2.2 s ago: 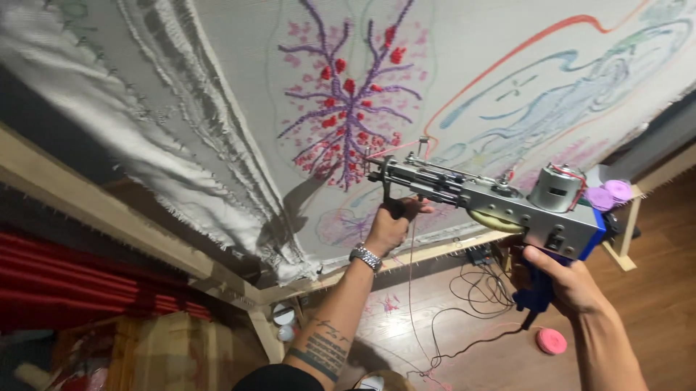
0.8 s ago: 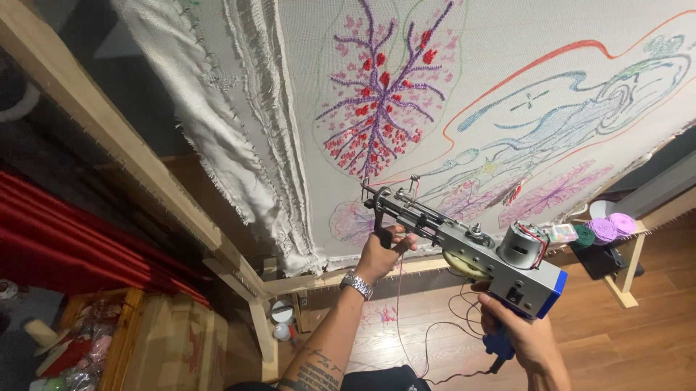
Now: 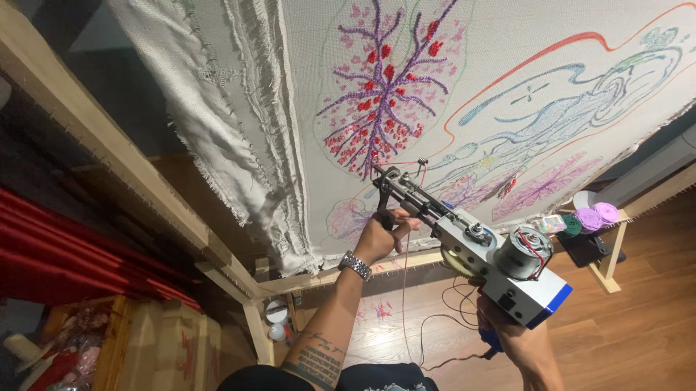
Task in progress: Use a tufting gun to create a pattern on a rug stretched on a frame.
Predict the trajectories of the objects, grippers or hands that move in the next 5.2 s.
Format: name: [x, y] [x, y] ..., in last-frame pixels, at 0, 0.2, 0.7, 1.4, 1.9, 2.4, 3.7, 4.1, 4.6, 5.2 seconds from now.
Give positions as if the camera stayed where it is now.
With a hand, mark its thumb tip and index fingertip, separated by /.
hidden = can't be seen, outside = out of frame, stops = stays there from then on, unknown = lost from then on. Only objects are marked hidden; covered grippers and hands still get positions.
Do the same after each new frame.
silver and blue tufting gun: [483, 252] [484, 253] [483, 263] [484, 241] [480, 237] [437, 219] [409, 206] [408, 207] [417, 203] [431, 205]
left hand: [412, 225]/[411, 223] [412, 222]/[412, 222] [414, 229]/[412, 230] [416, 207]/[418, 207] [413, 206]/[414, 207] [380, 185]/[373, 188] [355, 165]/[351, 181] [352, 163]/[347, 179] [343, 163]/[321, 172] [364, 167]/[354, 185]
right hand: [481, 303]/[484, 293] [482, 302]/[483, 291] [485, 316]/[486, 299] [476, 295]/[479, 270] [475, 292]/[479, 275] [414, 273]/[409, 250] [394, 262]/[392, 247] [396, 264]/[396, 253] [388, 263]/[385, 241] [412, 263]/[405, 236]

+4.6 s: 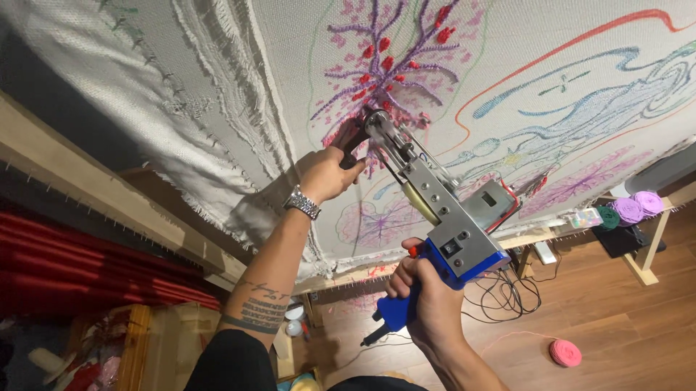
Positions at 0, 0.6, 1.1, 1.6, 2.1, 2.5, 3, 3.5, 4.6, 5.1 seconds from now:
silver and blue tufting gun: [440, 203] [456, 206] [507, 220] [518, 227] [501, 222] [479, 213] [444, 212] [437, 209] [463, 211] [501, 217]
left hand: [365, 163]/[344, 172] [386, 167]/[375, 185] [432, 193]/[436, 200] [437, 202]/[443, 206] [430, 203]/[434, 207] [421, 191]/[419, 187] [392, 183]/[390, 179] [383, 176]/[385, 184] [402, 181]/[399, 172] [426, 186]/[422, 194]
right hand: [409, 264]/[406, 241] [434, 265]/[427, 237] [492, 286]/[487, 269] [503, 289]/[493, 260] [490, 284]/[480, 258] [457, 271]/[457, 252] [428, 268]/[423, 250] [416, 267]/[411, 246] [448, 270]/[444, 246] [487, 278]/[480, 249]

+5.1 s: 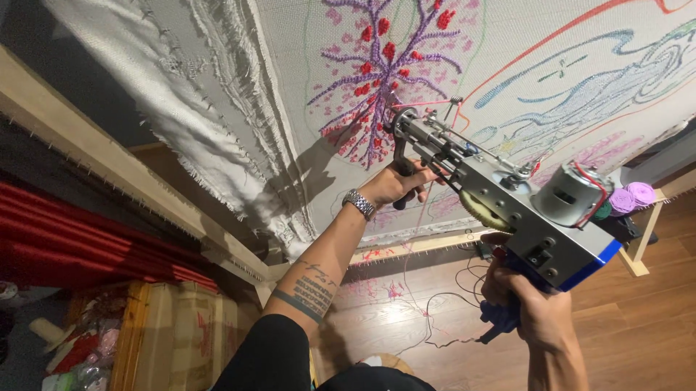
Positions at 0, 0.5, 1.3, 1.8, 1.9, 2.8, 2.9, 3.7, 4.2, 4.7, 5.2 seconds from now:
silver and blue tufting gun: [513, 210] [537, 215] [514, 224] [518, 227] [521, 227] [513, 209] [512, 208] [446, 193] [453, 192] [507, 205] [549, 209]
left hand: [431, 176]/[427, 184] [384, 128]/[369, 121] [375, 145]/[372, 148] [437, 198]/[441, 205] [441, 202]/[444, 205] [438, 198]/[435, 197] [438, 198]/[434, 196] [396, 163]/[390, 154] [397, 163]/[388, 155] [429, 174]/[428, 175] [455, 171]/[459, 177]
right hand: [500, 276]/[491, 244] [520, 286]/[520, 257] [510, 290]/[507, 269] [517, 296]/[509, 268] [519, 295]/[513, 265] [504, 278]/[494, 241] [504, 277]/[494, 243] [436, 251]/[433, 233] [438, 254]/[436, 233] [501, 271]/[498, 247] [538, 283]/[529, 252]

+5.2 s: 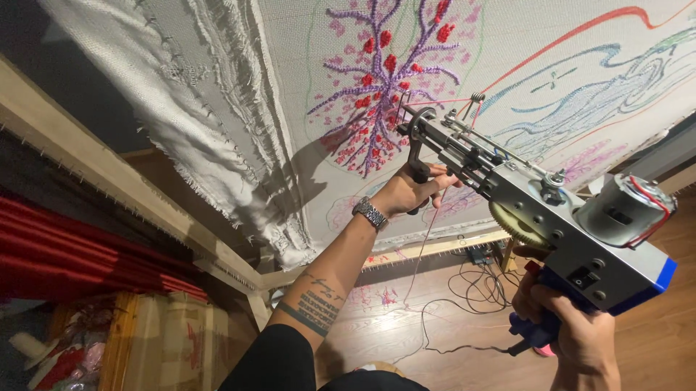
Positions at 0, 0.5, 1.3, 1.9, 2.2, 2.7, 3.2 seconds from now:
silver and blue tufting gun: [546, 220] [558, 225] [553, 233] [532, 225] [528, 222] [523, 220] [535, 229]
left hand: [451, 182]/[456, 188] [455, 185]/[458, 183] [363, 107]/[365, 104] [439, 212]/[440, 190] [438, 207]/[440, 208] [433, 213]/[431, 216] [434, 209]/[443, 212]
right hand: [538, 295]/[528, 264] [546, 297]/[533, 263] [542, 300]/[536, 265] [529, 290]/[518, 257] [523, 287]/[514, 260] [520, 288]/[513, 259] [531, 293]/[520, 268]

